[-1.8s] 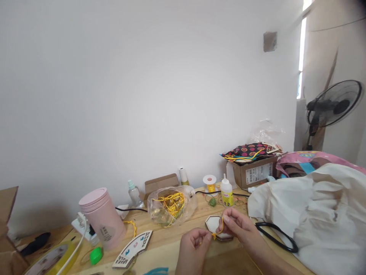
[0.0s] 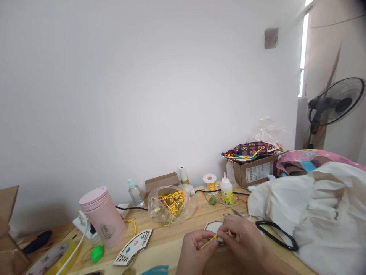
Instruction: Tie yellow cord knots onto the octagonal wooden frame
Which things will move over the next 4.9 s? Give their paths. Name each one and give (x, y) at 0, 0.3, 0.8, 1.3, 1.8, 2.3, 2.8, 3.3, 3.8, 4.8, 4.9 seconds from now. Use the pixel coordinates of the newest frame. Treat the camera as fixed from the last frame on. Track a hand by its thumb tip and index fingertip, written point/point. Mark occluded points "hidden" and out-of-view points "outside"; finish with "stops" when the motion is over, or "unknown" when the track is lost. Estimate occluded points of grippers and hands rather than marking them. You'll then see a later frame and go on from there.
left hand: (219, 240)/(221, 238) (220, 239)/(222, 240) (218, 238)/(220, 239) (216, 238)/(218, 239) (217, 235)/(218, 238) (218, 238)/(219, 238) (213, 235)/(215, 235) (215, 240)/(218, 244) (216, 241)/(220, 242) (215, 242)/(219, 246) (213, 240)/(214, 243)
right hand: (220, 231)/(220, 240) (219, 229)/(221, 241) (219, 229)/(222, 241) (219, 229)/(221, 240) (220, 228)/(223, 239) (218, 230)/(221, 240) (219, 231)/(220, 240) (221, 232)/(221, 241) (219, 233)/(219, 242) (221, 234)/(222, 243) (219, 237)/(221, 248)

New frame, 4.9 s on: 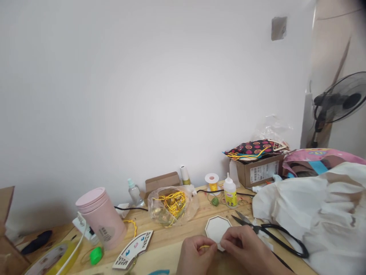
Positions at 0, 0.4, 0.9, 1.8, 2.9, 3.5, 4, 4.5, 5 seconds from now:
yellow knotting cord: (218, 244) (217, 242) (217, 242) (214, 245) (211, 237) (209, 244) (214, 241) (214, 240) (211, 236)
left hand: (217, 244)/(217, 246) (219, 242)/(220, 240) (217, 244)/(219, 244) (212, 242)/(218, 253) (207, 236)/(210, 242) (208, 238)/(212, 245) (214, 245)/(215, 243) (215, 243)/(217, 243) (211, 240)/(213, 243)
right hand: (223, 240)/(224, 253) (220, 236)/(220, 249) (220, 233)/(219, 243) (221, 262)/(210, 253) unknown

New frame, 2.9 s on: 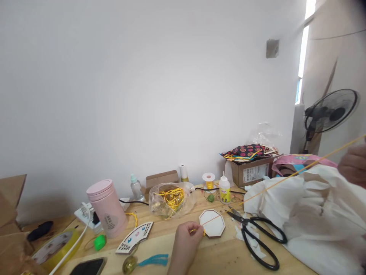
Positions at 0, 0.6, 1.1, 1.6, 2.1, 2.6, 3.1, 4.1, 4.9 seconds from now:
yellow knotting cord: (206, 227) (204, 232) (209, 230) (209, 228) (207, 225) (208, 231) (210, 234) (208, 230) (206, 229)
left hand: (203, 226)/(206, 231) (204, 227)/(207, 233) (209, 233)/(209, 233) (210, 231)/(211, 233) (207, 229)/(208, 232) (207, 234)/(211, 237) (210, 229)/(210, 236) (208, 225)/(207, 229) (208, 230)/(204, 226)

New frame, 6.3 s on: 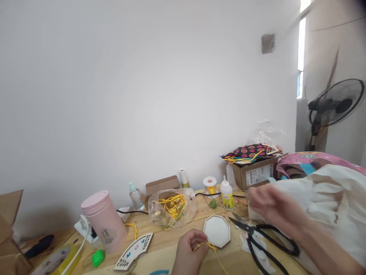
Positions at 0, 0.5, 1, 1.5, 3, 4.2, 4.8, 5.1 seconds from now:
yellow knotting cord: (211, 246) (211, 243) (211, 245) (211, 243) (215, 244) (219, 249) (214, 247) (214, 244)
left hand: (209, 244)/(208, 240) (209, 243)/(208, 239) (214, 245)/(216, 247) (213, 245)/(213, 248) (213, 242)/(214, 243) (219, 249)/(221, 250) (216, 244)/(216, 246) (215, 241)/(214, 245)

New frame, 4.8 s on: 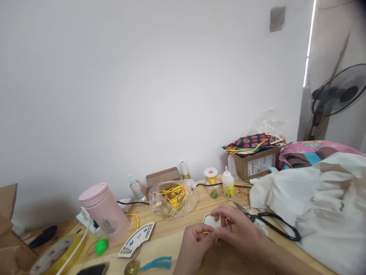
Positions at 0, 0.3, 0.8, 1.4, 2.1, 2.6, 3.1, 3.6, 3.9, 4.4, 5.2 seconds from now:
white octagonal wooden frame: (216, 226) (215, 224) (215, 222) (216, 223) (217, 226) (216, 224) (217, 226) (227, 232) (228, 231) (229, 233) (227, 227)
yellow knotting cord: (216, 235) (215, 233) (214, 232) (216, 233) (217, 236) (212, 231) stops
left hand: (218, 233)/(217, 234) (216, 230)/(216, 233) (215, 230)/(216, 231) (217, 230)/(218, 233) (217, 233)/(220, 239) (213, 229)/(216, 234) (213, 228)/(216, 232) (212, 227)/(216, 227) (215, 230)/(219, 230) (214, 231)/(218, 234) (213, 231)/(218, 232)
right hand: (216, 226)/(214, 219) (217, 234)/(218, 237) (218, 223)/(219, 235) (221, 222)/(225, 237) (218, 220)/(223, 234) (221, 217)/(220, 228) (219, 227)/(220, 234) (218, 228)/(213, 215) (217, 230)/(214, 235) (219, 218)/(217, 230) (221, 234)/(211, 225)

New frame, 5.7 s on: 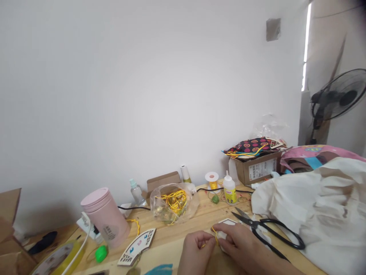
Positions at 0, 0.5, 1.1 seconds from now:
right hand: (222, 238)/(213, 228) (221, 235)/(220, 242) (222, 238)/(226, 245)

